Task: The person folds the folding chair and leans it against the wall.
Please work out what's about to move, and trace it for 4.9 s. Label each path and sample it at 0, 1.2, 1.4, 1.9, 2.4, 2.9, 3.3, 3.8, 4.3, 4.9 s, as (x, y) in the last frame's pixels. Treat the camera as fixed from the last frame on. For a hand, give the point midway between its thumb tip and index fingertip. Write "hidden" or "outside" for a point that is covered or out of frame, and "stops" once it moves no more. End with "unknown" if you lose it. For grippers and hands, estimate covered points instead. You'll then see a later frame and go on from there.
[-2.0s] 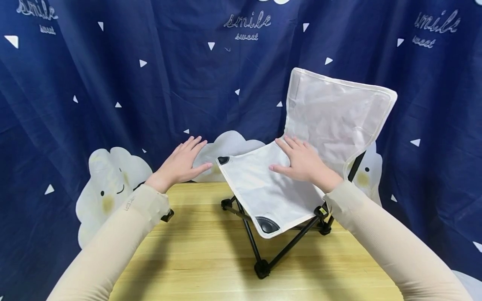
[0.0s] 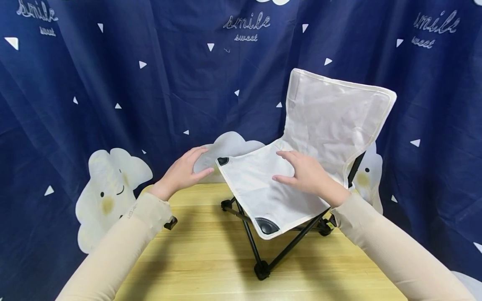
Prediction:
left hand: (209, 160) (212, 161) (212, 161) (215, 163) (215, 165) (214, 167) (212, 167) (213, 167) (217, 165) (217, 163)
right hand: (275, 165) (271, 179) (269, 182) (264, 190) (261, 204) (261, 220) (260, 230) (259, 237) (265, 235) (264, 234)

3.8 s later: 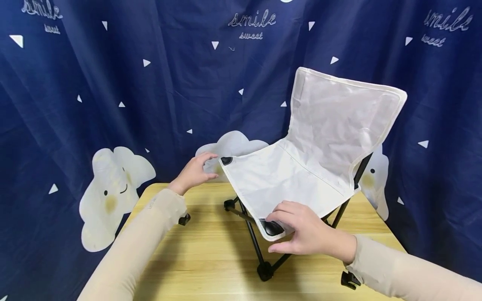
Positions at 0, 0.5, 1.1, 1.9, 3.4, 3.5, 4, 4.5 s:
right hand: (265, 238) (270, 236) (269, 235) (266, 234) (268, 231) (268, 230) (270, 226) (271, 220)

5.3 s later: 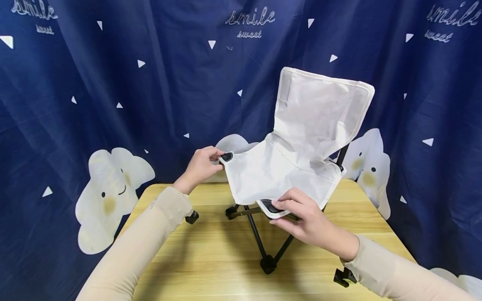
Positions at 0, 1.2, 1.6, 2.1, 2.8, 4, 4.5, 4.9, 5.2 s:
white folding chair with black frame: (294, 163) (290, 164) (288, 162) (288, 163) (284, 162) (280, 162) (278, 162) stops
left hand: (223, 160) (225, 160) (225, 159) (227, 161) (227, 160) (233, 161) (237, 162) (241, 162) (243, 163)
right hand: (271, 215) (271, 205) (270, 203) (274, 201) (273, 195) (273, 183) (272, 180) stops

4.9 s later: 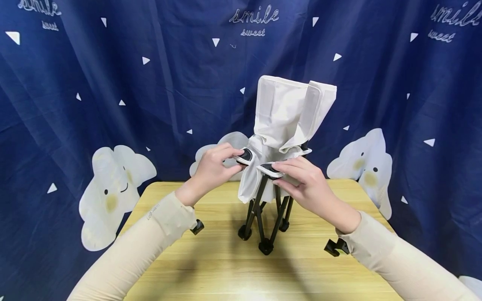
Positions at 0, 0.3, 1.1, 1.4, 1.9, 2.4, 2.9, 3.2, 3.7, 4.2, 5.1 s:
white folding chair with black frame: (276, 159) (275, 159) (271, 157) (271, 157) (272, 157) (271, 157) (269, 156) stops
left hand: (241, 159) (243, 160) (247, 161) (248, 161) (251, 161) (250, 161) (252, 162) (253, 163) (254, 162) (255, 161) (244, 161)
right hand: (272, 175) (272, 174) (275, 168) (277, 167) (280, 166) (279, 168) (280, 166) (280, 166) (279, 164) (280, 163) (291, 164)

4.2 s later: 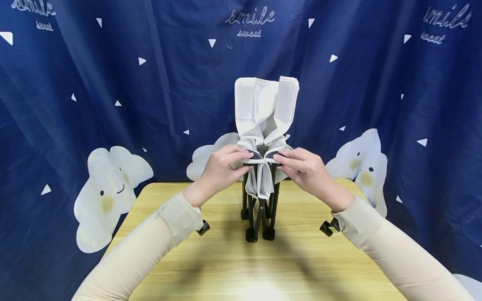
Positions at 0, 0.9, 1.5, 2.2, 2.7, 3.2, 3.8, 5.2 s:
left hand: (251, 161) (240, 161) (234, 174) (236, 190) (236, 201) (238, 213) (237, 222) (242, 230)
right hand: (275, 163) (286, 164) (286, 177) (285, 191) (283, 200) (283, 207) (280, 216) (275, 224)

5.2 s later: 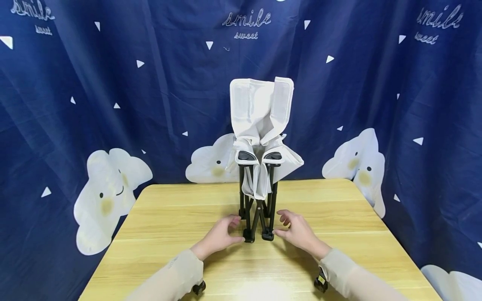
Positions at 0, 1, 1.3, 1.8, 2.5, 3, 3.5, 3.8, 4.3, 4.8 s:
white folding chair with black frame: (260, 156) (260, 156) (260, 156) (260, 155) (257, 151) (254, 148) (253, 145) (252, 143) (251, 140) (250, 136)
left hand: (241, 230) (249, 230) (249, 228) (250, 226) (248, 219) (246, 213) (246, 209) (246, 207) (245, 202) (244, 198)
right hand: (274, 224) (267, 224) (266, 223) (266, 220) (262, 214) (260, 209) (259, 206) (259, 203) (258, 197) (257, 193)

